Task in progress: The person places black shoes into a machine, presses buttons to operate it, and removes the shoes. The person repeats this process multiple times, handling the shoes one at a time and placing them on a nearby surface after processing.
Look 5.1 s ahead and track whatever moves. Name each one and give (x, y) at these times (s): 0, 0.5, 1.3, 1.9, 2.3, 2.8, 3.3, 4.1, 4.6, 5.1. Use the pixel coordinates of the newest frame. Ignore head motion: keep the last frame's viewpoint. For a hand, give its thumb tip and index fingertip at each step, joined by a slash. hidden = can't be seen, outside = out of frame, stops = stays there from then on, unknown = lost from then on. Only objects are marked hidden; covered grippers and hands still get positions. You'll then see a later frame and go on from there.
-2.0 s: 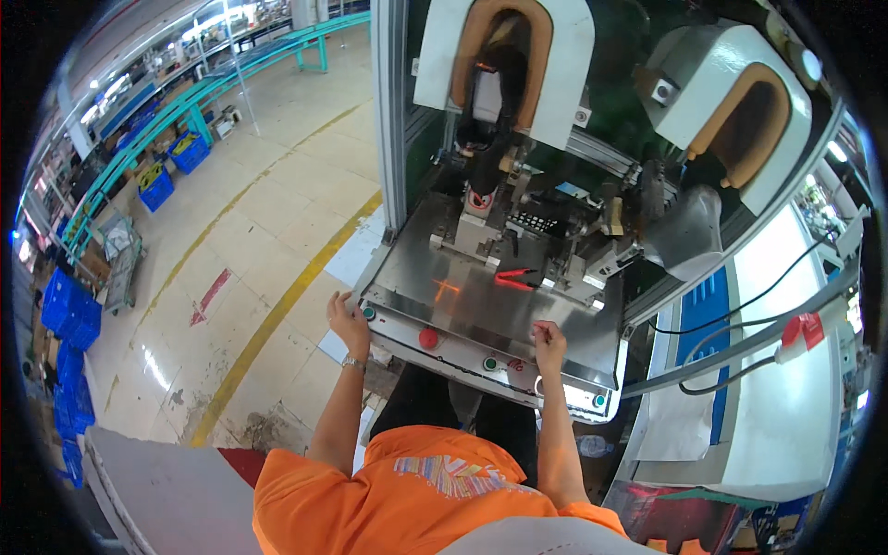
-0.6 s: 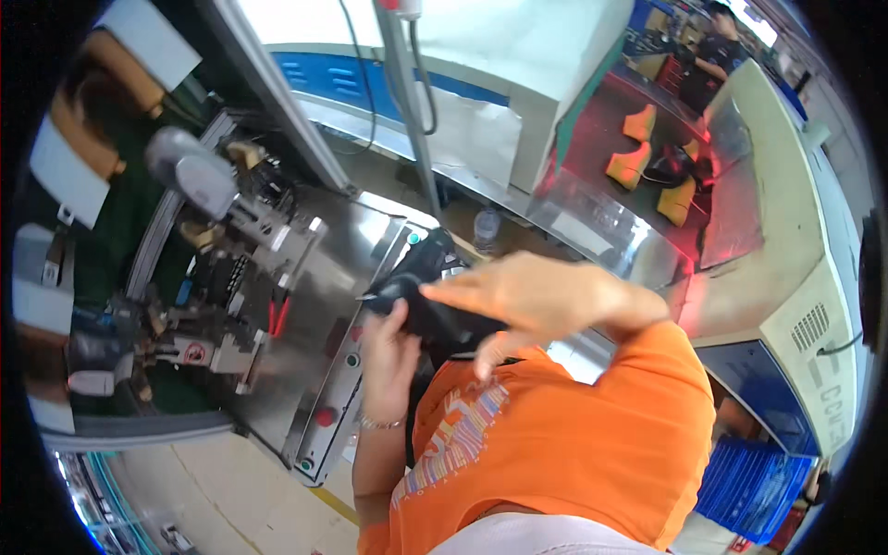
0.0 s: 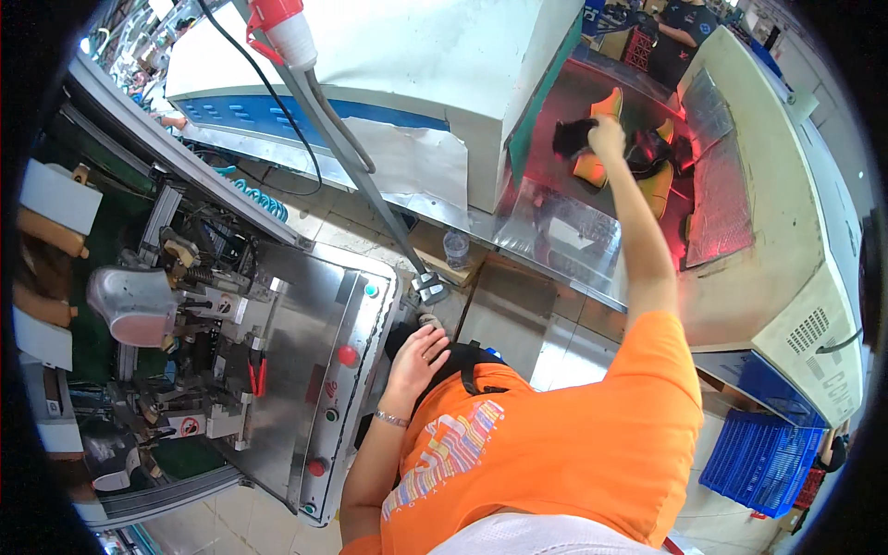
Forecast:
black leather boot upper: (573, 137) (548, 122) (548, 122) (548, 122) (548, 122) (548, 122) hidden hidden hidden hidden
black leather boot upper: (647, 150) (647, 150) (647, 150) (647, 150) (627, 169) (612, 192) (486, 319) (224, 316) (170, 290) (164, 282)
left hand: (427, 336)/(433, 325) (426, 350)/(428, 342) (405, 388)/(405, 385) (394, 390)/(395, 389) (388, 401)/(385, 395) (410, 381)/(407, 370) (457, 290)/(439, 255) (149, 357)/(163, 347) (117, 343)/(123, 332) (128, 311)/(127, 302)
right hand: (592, 131)/(590, 120) (543, 202)/(543, 190) (507, 272)/(510, 235) (600, 253)/(605, 248) (621, 177)/(643, 158) (627, 175)/(643, 153) (483, 270)/(417, 185) (163, 267)/(167, 255) (144, 217)/(138, 218) (148, 225)/(147, 234)

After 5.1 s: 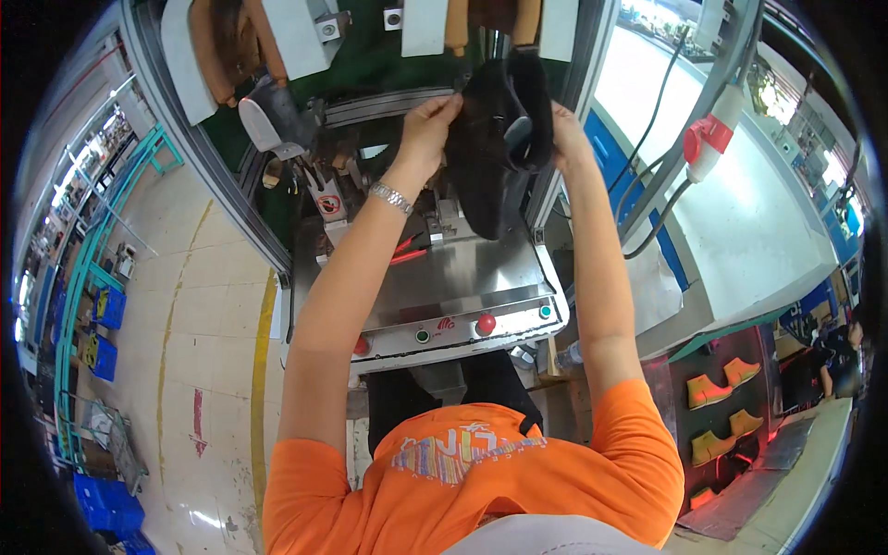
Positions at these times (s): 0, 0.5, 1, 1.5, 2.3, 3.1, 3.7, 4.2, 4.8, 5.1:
black leather boot upper: (499, 139) (497, 127) (500, 126) (498, 127) (499, 132) (503, 124) (503, 125) (500, 125) (503, 125) (486, 103)
left hand: (452, 107)/(455, 103) (525, 226)/(541, 181) (529, 244)/(539, 192) (517, 241)/(533, 193) (512, 245)/(525, 201) (505, 239)/(528, 194) (517, 234)/(529, 190) (518, 228)/(526, 179) (514, 228)/(526, 185) (489, 300)/(503, 278)
right hand: (530, 103)/(520, 104) (501, 193)/(483, 185) (505, 194)/(492, 185) (503, 206)/(491, 195) (495, 206)/(483, 197) (503, 177)/(491, 170) (502, 193)/(491, 185) (495, 200)/(484, 192) (474, 202)/(469, 199) (540, 265)/(550, 250)

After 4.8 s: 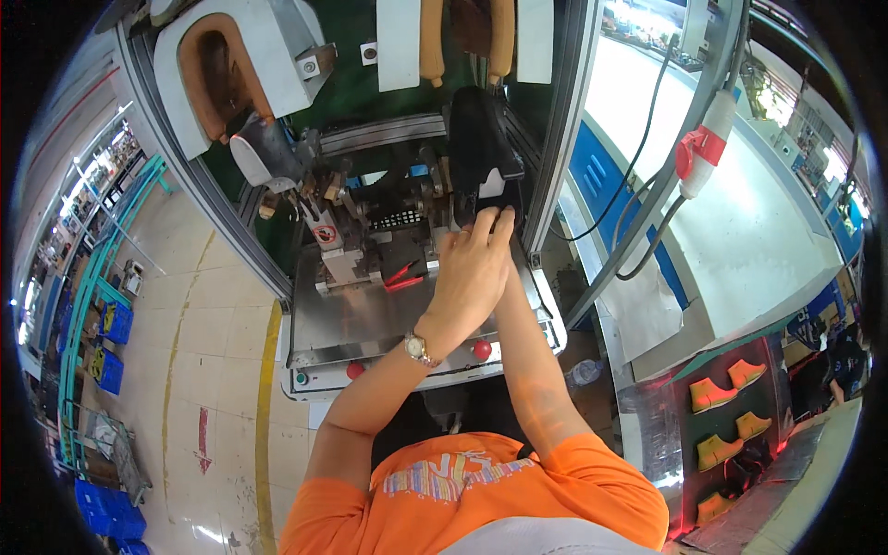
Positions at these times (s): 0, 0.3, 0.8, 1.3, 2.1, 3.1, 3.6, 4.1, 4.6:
black leather boot upper: (484, 153) (474, 135) stops
left hand: (498, 257)/(508, 213) (477, 328)/(490, 307) (460, 364)/(466, 354) (459, 366)/(463, 358) (462, 368)/(463, 362) (454, 364)/(457, 360) (455, 366)/(456, 362) (447, 361)/(450, 359) (444, 362)/(446, 358)
right hand: (465, 229)/(460, 226) (536, 288)/(545, 273) (547, 337)/(570, 315) (547, 349)/(572, 335) (520, 365)/(567, 354) (562, 328)/(561, 329) (554, 339)/(565, 335) (539, 351)/(562, 342) (690, 455)/(696, 455)

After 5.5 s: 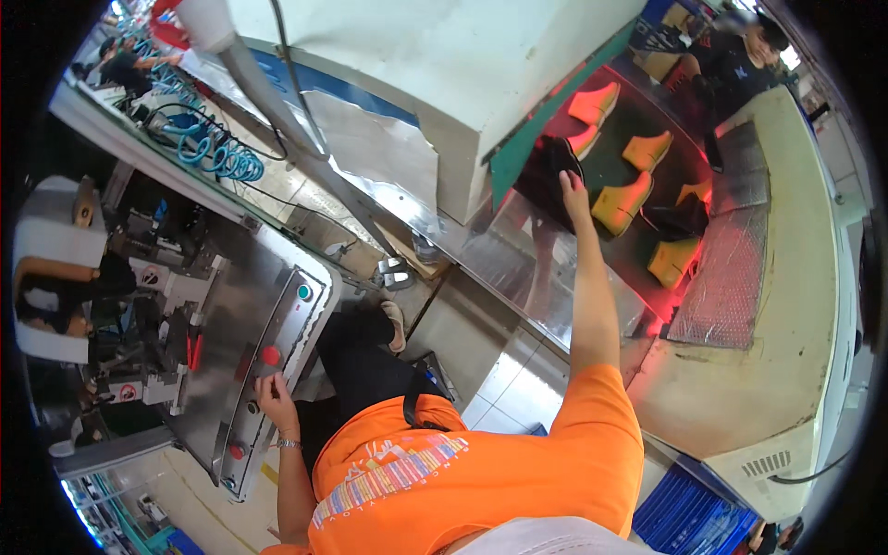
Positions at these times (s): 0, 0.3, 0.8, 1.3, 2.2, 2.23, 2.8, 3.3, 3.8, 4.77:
black leather boot upper: (551, 178) (555, 187) (236, 429) (127, 491) (67, 386) (68, 386) (66, 447) (71, 441) (71, 440) (62, 412)
left hand: (277, 375)/(276, 377) (280, 376)/(279, 378) (284, 360)/(287, 336) (117, 470)/(111, 461) (54, 403)/(52, 395) (54, 403)/(52, 395) (87, 465)/(75, 463) (84, 460)/(72, 452) (86, 456)/(71, 446) (94, 444)/(77, 432)
right hand: (558, 177)/(568, 171) (577, 177)/(589, 173) (479, 308)/(469, 271) (114, 419)/(112, 415) (52, 355)/(47, 350) (53, 354)/(47, 349) (115, 382)/(114, 362) (118, 371)/(122, 374) (120, 370)/(127, 382) (117, 340)/(124, 343)

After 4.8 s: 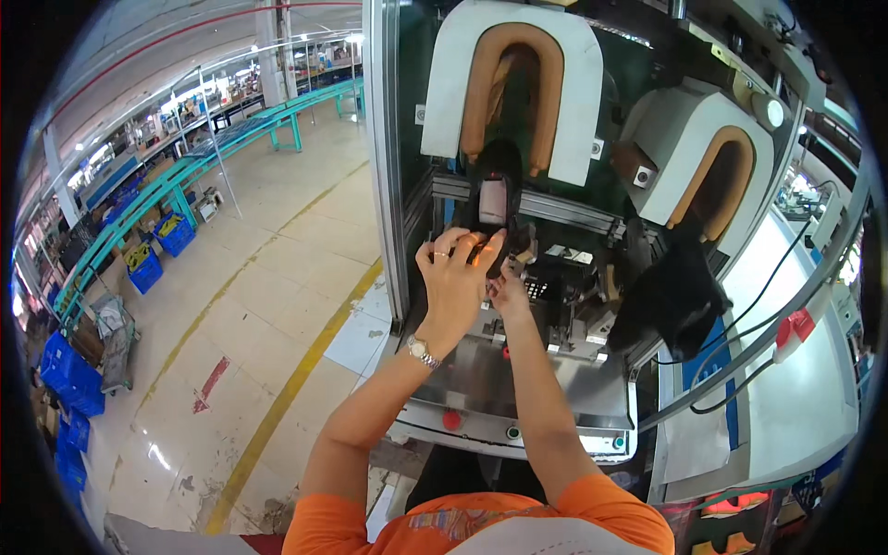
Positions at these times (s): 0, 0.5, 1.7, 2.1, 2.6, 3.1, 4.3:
black leather boot upper: (673, 298) (673, 298) (673, 298) (673, 298) (706, 341) (645, 463) (766, 494)
black leather boot upper: (494, 198) (485, 197) (490, 195) (502, 216) stops
left hand: (482, 259)/(499, 235) (479, 261)/(492, 240) (482, 265)/(491, 240) (371, 400)/(350, 381) (465, 406)/(454, 370) (640, 476)/(644, 450) (580, 450)/(587, 440)
right hand: (503, 256)/(497, 262) (493, 260)/(486, 266) (498, 275)/(496, 275) (709, 350)/(728, 339) (745, 368)/(760, 367) (688, 479)/(714, 464) (651, 513)/(646, 512)

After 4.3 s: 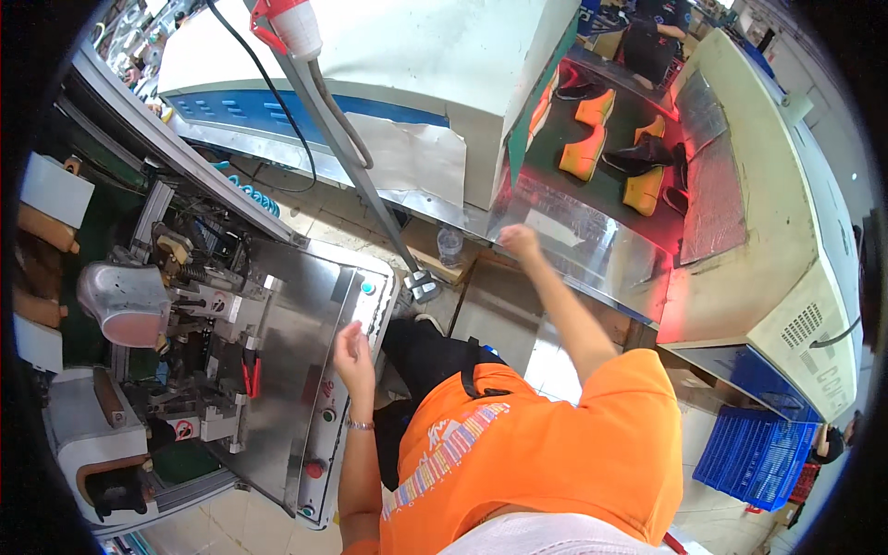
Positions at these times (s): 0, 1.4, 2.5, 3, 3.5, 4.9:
black leather boot upper: (638, 155) (638, 155) (545, 262) (312, 350) (127, 340) (128, 297)
left hand: (366, 336)/(357, 323) (365, 325)/(360, 319) (469, 296)/(496, 247) (368, 409)/(261, 337) (96, 339)/(91, 318) (236, 340)/(194, 305)
right hand: (502, 228)/(498, 232) (435, 241)/(433, 240) (624, 300)/(613, 299) (327, 265)/(314, 255) (123, 217)/(122, 223) (227, 286)/(221, 287)

